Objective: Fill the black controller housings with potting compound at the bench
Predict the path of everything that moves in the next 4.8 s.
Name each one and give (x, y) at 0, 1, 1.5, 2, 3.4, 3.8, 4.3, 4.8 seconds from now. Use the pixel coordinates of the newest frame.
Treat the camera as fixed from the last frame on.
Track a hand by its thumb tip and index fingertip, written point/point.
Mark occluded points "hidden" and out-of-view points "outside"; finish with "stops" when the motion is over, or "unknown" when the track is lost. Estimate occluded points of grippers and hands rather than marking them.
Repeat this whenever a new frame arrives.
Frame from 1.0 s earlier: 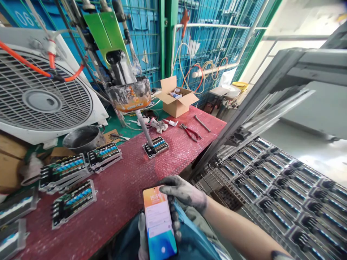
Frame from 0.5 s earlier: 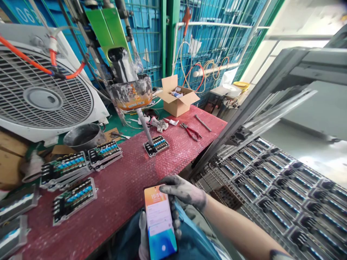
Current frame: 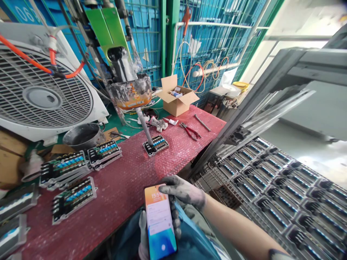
smartphone: (160, 221) (176, 235) hidden hidden hidden hidden hidden hidden
left hand: (144, 210)/(169, 208) (160, 245)/(157, 212) (155, 226)/(164, 214) (151, 183)/(157, 177) (152, 162)/(149, 145) stops
right hand: (159, 190)/(157, 193) (182, 244)/(171, 231) (170, 220)/(167, 213) (166, 194)/(163, 195) (121, 113)/(135, 126) (119, 116)/(135, 126) stops

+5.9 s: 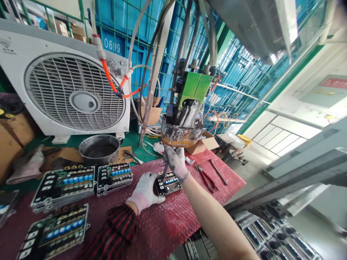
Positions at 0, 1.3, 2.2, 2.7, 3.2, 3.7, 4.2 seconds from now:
green potting dispenser head with nozzle: (188, 116) (184, 117) (190, 115) (197, 108) (196, 109) (196, 111) (197, 116)
left hand: (163, 199)/(160, 180) (162, 199)/(157, 172) (162, 198)/(157, 171) (165, 196)/(155, 170) (165, 194)/(155, 169) (164, 195)/(155, 170) (162, 197)/(160, 170)
right hand: (164, 144)/(170, 147) (168, 144)/(174, 146) (167, 142)/(174, 148) (172, 140)/(178, 151) (172, 140)/(181, 148) (173, 141)/(182, 151) (174, 146)/(181, 156)

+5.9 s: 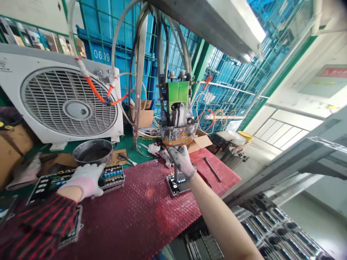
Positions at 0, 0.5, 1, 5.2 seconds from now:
small black controller housing: (111, 176) (165, 182) (162, 184) (164, 189)
left hand: (99, 189)/(104, 165) (159, 196)/(154, 171) (156, 196)/(155, 178) (97, 172)/(100, 170)

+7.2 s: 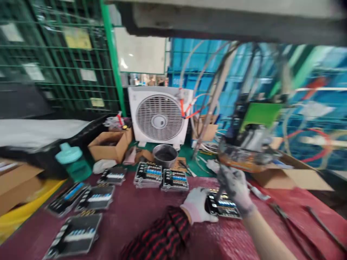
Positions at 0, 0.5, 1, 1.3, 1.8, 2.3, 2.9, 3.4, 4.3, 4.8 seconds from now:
green potting dispenser head with nozzle: (251, 140) (251, 138) (250, 135) (250, 134) (246, 133) (248, 132) (249, 132) (250, 132) (254, 131) (264, 125)
left hand: (219, 225)/(211, 194) (221, 227)/(212, 196) (218, 225)/(211, 194) (213, 213)/(210, 188) (211, 211)/(209, 186) (212, 212)/(211, 189) (212, 212)/(212, 191) (212, 212)/(211, 190) (214, 213)/(215, 192) (214, 216)/(215, 192)

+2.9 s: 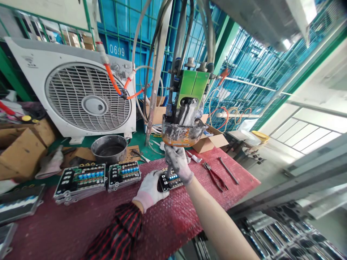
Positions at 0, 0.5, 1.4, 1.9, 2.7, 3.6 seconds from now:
green potting dispenser head with nozzle: (187, 115) (188, 115) (189, 114) (193, 108) stops
left hand: (166, 193)/(164, 174) (166, 193)/(163, 173) (167, 193)/(167, 174) (167, 196)/(167, 175) (167, 180)/(165, 172) (168, 197)/(167, 175)

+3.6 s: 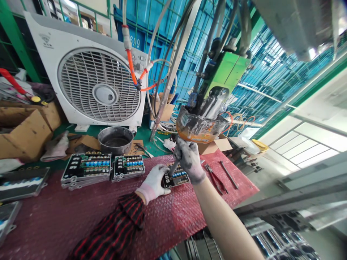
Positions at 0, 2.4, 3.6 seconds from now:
green potting dispenser head with nozzle: (213, 105) (201, 109) (205, 108)
left hand: (169, 193)/(170, 172) (168, 191)/(166, 166) (168, 191)/(165, 165)
right hand: (177, 137)/(182, 151) (179, 138)/(184, 140) (181, 139)/(187, 140)

